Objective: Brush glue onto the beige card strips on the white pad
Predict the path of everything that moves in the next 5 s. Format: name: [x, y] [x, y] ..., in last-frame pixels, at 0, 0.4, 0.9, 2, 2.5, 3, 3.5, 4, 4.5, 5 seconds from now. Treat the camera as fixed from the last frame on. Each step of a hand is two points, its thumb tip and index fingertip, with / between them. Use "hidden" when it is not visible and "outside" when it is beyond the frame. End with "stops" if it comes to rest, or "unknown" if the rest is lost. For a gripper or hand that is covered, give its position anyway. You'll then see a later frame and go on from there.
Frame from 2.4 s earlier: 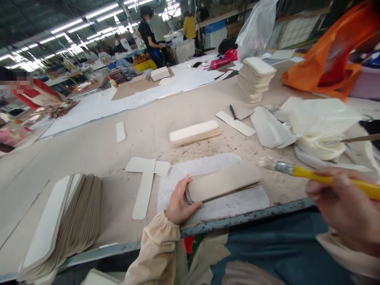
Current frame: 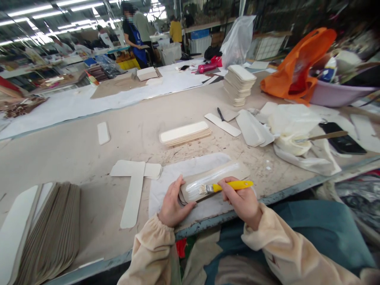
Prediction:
yellow-handled glue brush: [227, 187] [260, 175] [280, 174] [246, 177] [269, 175] [262, 176] [258, 175] [275, 180] [272, 181] [270, 174]
white rounded strip: [133, 195] [133, 195] [133, 195] [133, 195] [133, 195] [133, 195] [133, 195] [133, 195] [135, 191] [158, 208]
left hand: [193, 202]/[181, 175] [192, 200]/[183, 176] [192, 200]/[183, 177] [193, 202]/[182, 176] [192, 201]/[183, 176] [191, 200]/[183, 177] [192, 200]/[184, 178] [177, 196]/[169, 180] [136, 205]/[138, 207] [147, 219]/[150, 220]
right hand: [221, 182]/[222, 193] [253, 169]/[254, 186] [271, 168]/[268, 169] [238, 172]/[237, 176] [260, 169]/[257, 170] [256, 173]/[252, 175] [253, 172]/[249, 172] [263, 174]/[257, 174] [264, 176]/[259, 175] [265, 178]/[259, 171]

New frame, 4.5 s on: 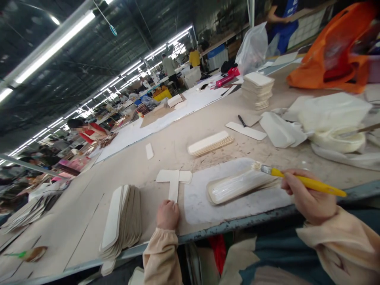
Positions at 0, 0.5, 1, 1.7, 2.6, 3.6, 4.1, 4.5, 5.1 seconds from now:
yellow-handled glue brush: [297, 180] [291, 172] [295, 174] [275, 163] [271, 165] [258, 178] [274, 169] [276, 167] [312, 164]
white rounded strip: [173, 192] [191, 201] [258, 215] [235, 182] [235, 183] [232, 184] [236, 182] [237, 180] [245, 172]
beige card strip: [242, 184] [242, 184] [242, 184] [242, 184] [242, 184] [242, 184] [242, 184] [239, 181] [250, 174]
left hand: [175, 204]/[176, 206] [183, 207]/[186, 210] [239, 223]/[237, 228] [215, 195]/[206, 185] [214, 194]/[209, 188] [215, 193]/[207, 189] [216, 192]/[209, 189] [216, 187]/[209, 187] [213, 176]/[210, 177]
right hand: [286, 175]/[282, 175] [285, 176]/[279, 171] [276, 176]/[288, 172] [260, 164]/[267, 165] [259, 165]/[263, 166] [249, 184]/[252, 180] [262, 174]/[266, 169] [264, 174]/[269, 168] [287, 163]/[301, 162]

